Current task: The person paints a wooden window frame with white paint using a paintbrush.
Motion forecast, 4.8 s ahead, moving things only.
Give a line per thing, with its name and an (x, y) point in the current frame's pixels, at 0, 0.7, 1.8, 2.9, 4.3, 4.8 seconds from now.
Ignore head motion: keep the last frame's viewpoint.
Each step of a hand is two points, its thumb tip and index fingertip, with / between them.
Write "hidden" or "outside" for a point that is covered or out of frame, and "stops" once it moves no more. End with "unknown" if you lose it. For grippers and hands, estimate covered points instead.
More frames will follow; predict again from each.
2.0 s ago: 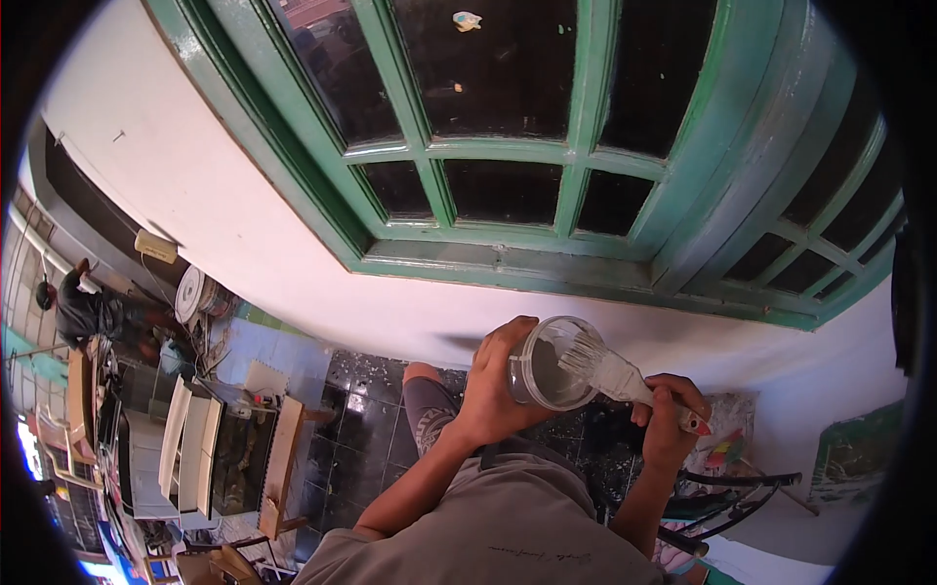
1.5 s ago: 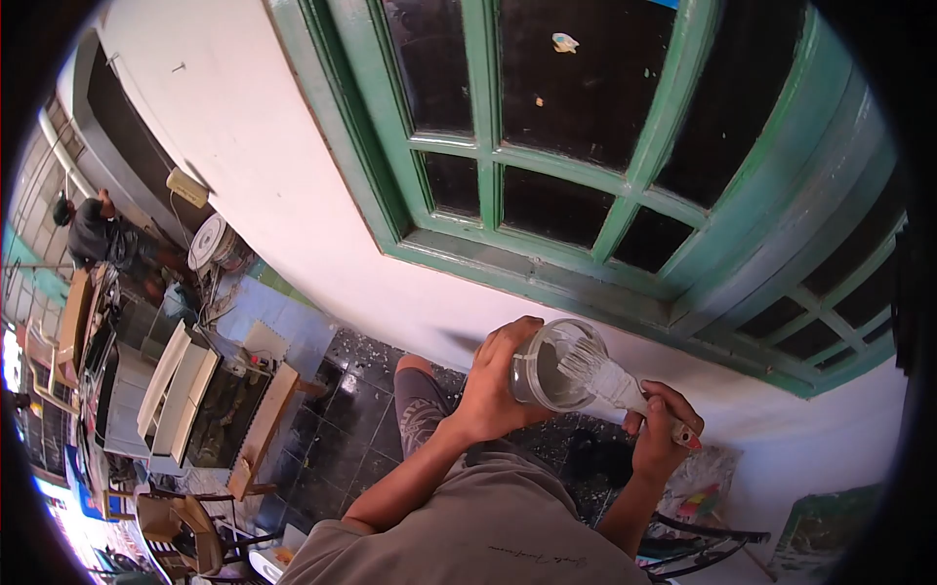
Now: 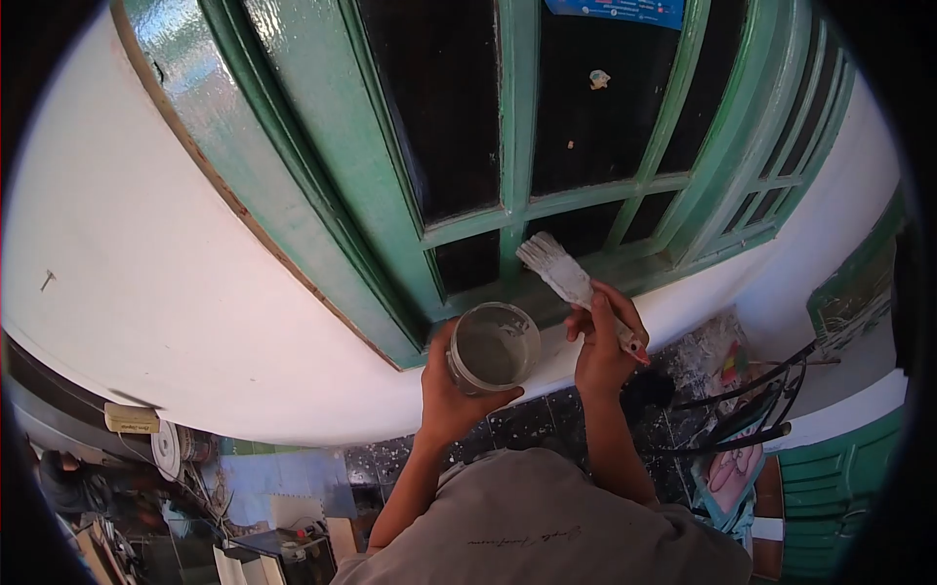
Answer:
clear plastic paint cup: (493, 348) (478, 401) (479, 411) stops
paintbrush with red-tipped handle: (577, 290) (560, 305) (560, 301) (547, 298) (548, 312) (539, 332)
left hand: (516, 390)/(463, 321) (510, 438)/(445, 376) (512, 446)/(446, 385) (515, 450)/(449, 390) stops
right hand: (599, 295)/(591, 281) (570, 309)/(569, 292) (561, 311)/(559, 297) (548, 309)/(544, 293) (553, 327)/(551, 312) (539, 345)/(536, 328)

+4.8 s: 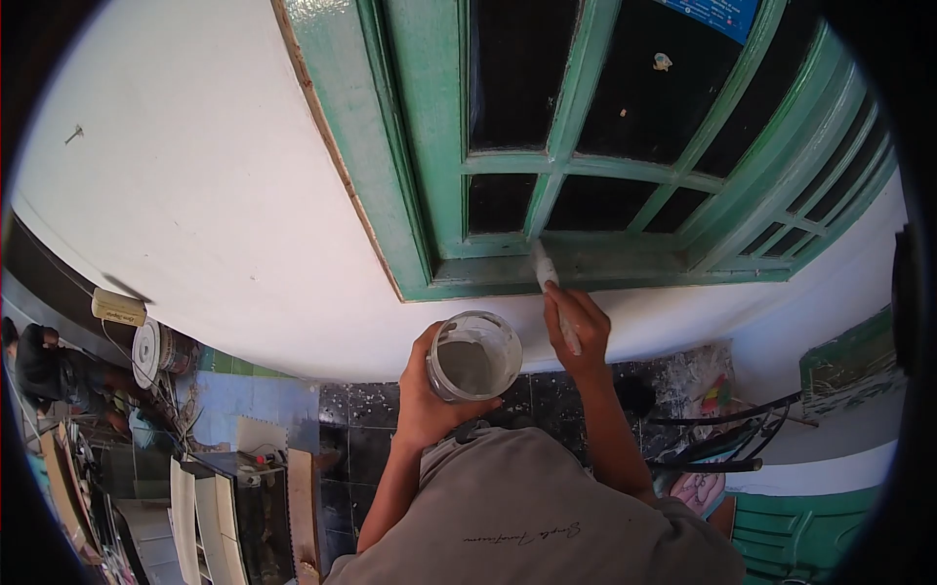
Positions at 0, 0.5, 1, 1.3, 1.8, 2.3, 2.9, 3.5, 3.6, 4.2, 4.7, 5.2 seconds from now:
clear plastic paint cup: (473, 357) (472, 362) (474, 365) (459, 367) (452, 372) (455, 367) (440, 377) (478, 368) (470, 371) (456, 379) (473, 381) (471, 380)
paintbrush with red-tipped handle: (552, 287) (552, 292) (565, 283) (661, 270) (548, 247) (661, 257) (477, 271) (666, 268) (622, 267) (562, 267) (601, 264) (604, 264)
left hand: (496, 400)/(444, 323) (496, 405)/(442, 329) (497, 411)/(447, 334) (488, 412)/(434, 338) (478, 409)/(423, 341) (480, 408)/(427, 337) (471, 418)/(413, 347) (500, 412)/(452, 334) (494, 412)/(445, 337) (483, 421)/(433, 347) (497, 422)/(450, 346) (495, 422)/(447, 345)
right hand: (549, 300)/(550, 282) (551, 303)/(552, 287) (569, 274)/(567, 272) (658, 259)/(659, 260) (522, 248)/(535, 255) (643, 248)/(646, 260) (468, 262)/(476, 267) (651, 257)/(654, 255) (616, 263)/(617, 256) (566, 254)/(563, 259) (607, 248)/(603, 259) (609, 249)/(606, 261)

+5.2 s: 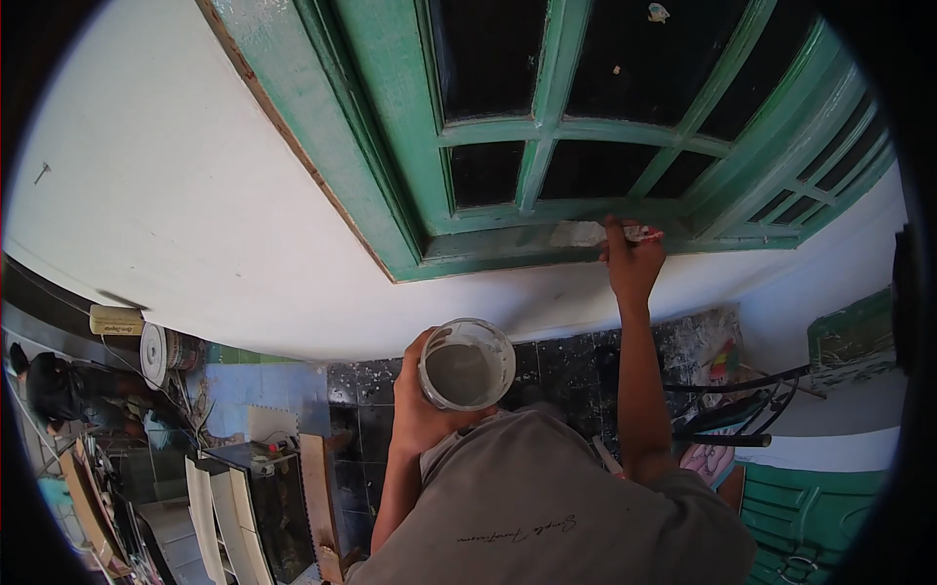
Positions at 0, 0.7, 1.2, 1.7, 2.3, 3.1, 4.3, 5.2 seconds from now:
clear plastic paint cup: (466, 366) (468, 362) (468, 364) (439, 376) (440, 375) hidden (448, 370) (449, 372)
paintbrush with red-tipped handle: (605, 234) (664, 240) (528, 250) (482, 244) (488, 245) (500, 245) (542, 234) (571, 230)
left hand: (493, 409)/(438, 329) (493, 405)/(441, 325) (493, 413)/(440, 328) (470, 419)/(407, 347) (470, 415)/(409, 343) unknown
right hand: (608, 217)/(606, 230) (676, 223)/(668, 232) (535, 233)/(535, 243) (483, 229)/(485, 237) (492, 229)/(493, 242) (508, 228)/(508, 241) (545, 215)/(548, 226) (574, 213)/(578, 220)

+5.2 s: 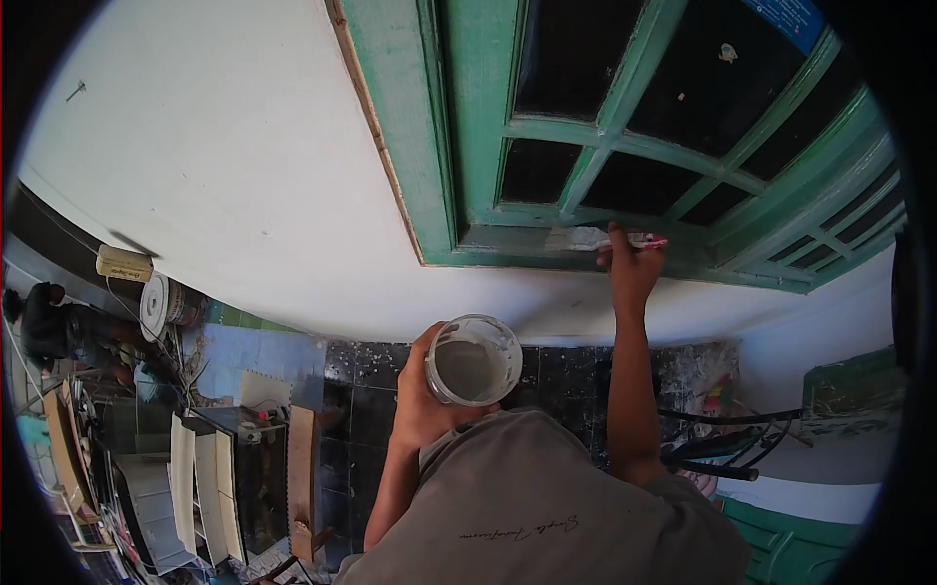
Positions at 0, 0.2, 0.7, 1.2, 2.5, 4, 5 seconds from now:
clear plastic paint cup: (473, 361) (475, 362) (482, 363) (491, 364) (592, 357) (603, 359) (618, 361)
paintbrush with red-tipped handle: (606, 240) (611, 241) (635, 244) (649, 246) (706, 251) (750, 272) (695, 342)
right hand: (613, 224)/(615, 231) (619, 225)/(621, 233) (641, 231)/(642, 237) (655, 233)/(655, 237) (712, 239)/(710, 250) (753, 260)/(749, 265) (724, 330)/(705, 329)

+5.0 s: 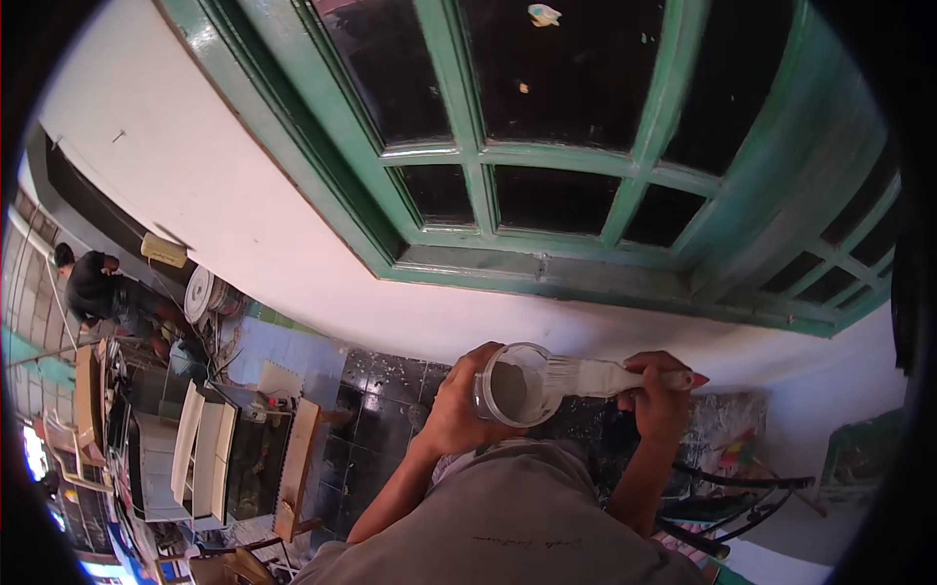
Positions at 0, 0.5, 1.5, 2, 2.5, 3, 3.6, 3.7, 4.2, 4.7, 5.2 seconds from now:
clear plastic paint cup: (517, 386) (490, 373) (430, 394) (392, 391) (369, 374) (346, 370) stops
paintbrush with red-tipped handle: (611, 379) (569, 375) (523, 310) (398, 322) (357, 319) (338, 323) stops
left hand: (519, 429)/(496, 345) (489, 412)/(463, 336) (439, 449)/(424, 354) (380, 451)/(404, 340) (358, 428)/(379, 327) (347, 431)/(347, 329) (349, 427)/(360, 328) (351, 428)/(360, 328) stops
right hand: (649, 368)/(632, 365) (597, 375)/(585, 350) (548, 323)/(538, 311) (413, 337)/(413, 317) (394, 339)/(386, 309) (421, 296)/(434, 253) (431, 290)/(442, 260) (426, 292)/(439, 257) (438, 294)/(452, 260) (426, 302)/(447, 250) (426, 307)/(450, 253)

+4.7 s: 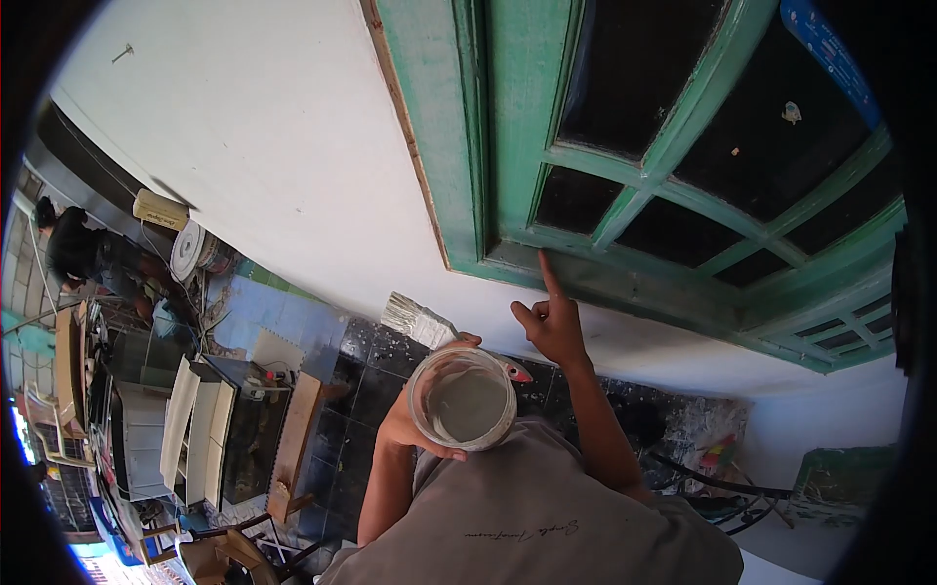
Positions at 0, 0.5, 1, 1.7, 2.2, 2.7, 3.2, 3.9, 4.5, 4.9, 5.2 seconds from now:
clear plastic paint cup: (463, 398) (456, 399) (459, 394) (469, 390) (491, 388) (535, 398) (533, 397) (541, 411) (516, 409) (487, 403) (484, 400)
paintbrush with red-tipped handle: (449, 338) (443, 341) (445, 332) (452, 329) (476, 327) (528, 332) (524, 331) (534, 334) (577, 278) (556, 266) (606, 278)
left hand: (458, 464)/(469, 348) (455, 469)/(462, 349) (457, 462)/(466, 345) (465, 456)/(477, 338) (479, 454)/(498, 334) (507, 458)/(547, 338) (507, 456)/(541, 329) (509, 468)/(550, 330) (488, 464)/(534, 353) (468, 463)/(500, 349) (466, 460)/(498, 346)
right hand: (517, 308)/(544, 253) (518, 315)/(547, 257) (531, 316)/(545, 258) (546, 306)/(549, 252) (571, 324)/(571, 282) (584, 351)/(571, 315) (580, 360)/(558, 339) (555, 363)/(561, 318) (620, 270)/(605, 273) (583, 255)/(575, 262) (634, 268)/(626, 273)

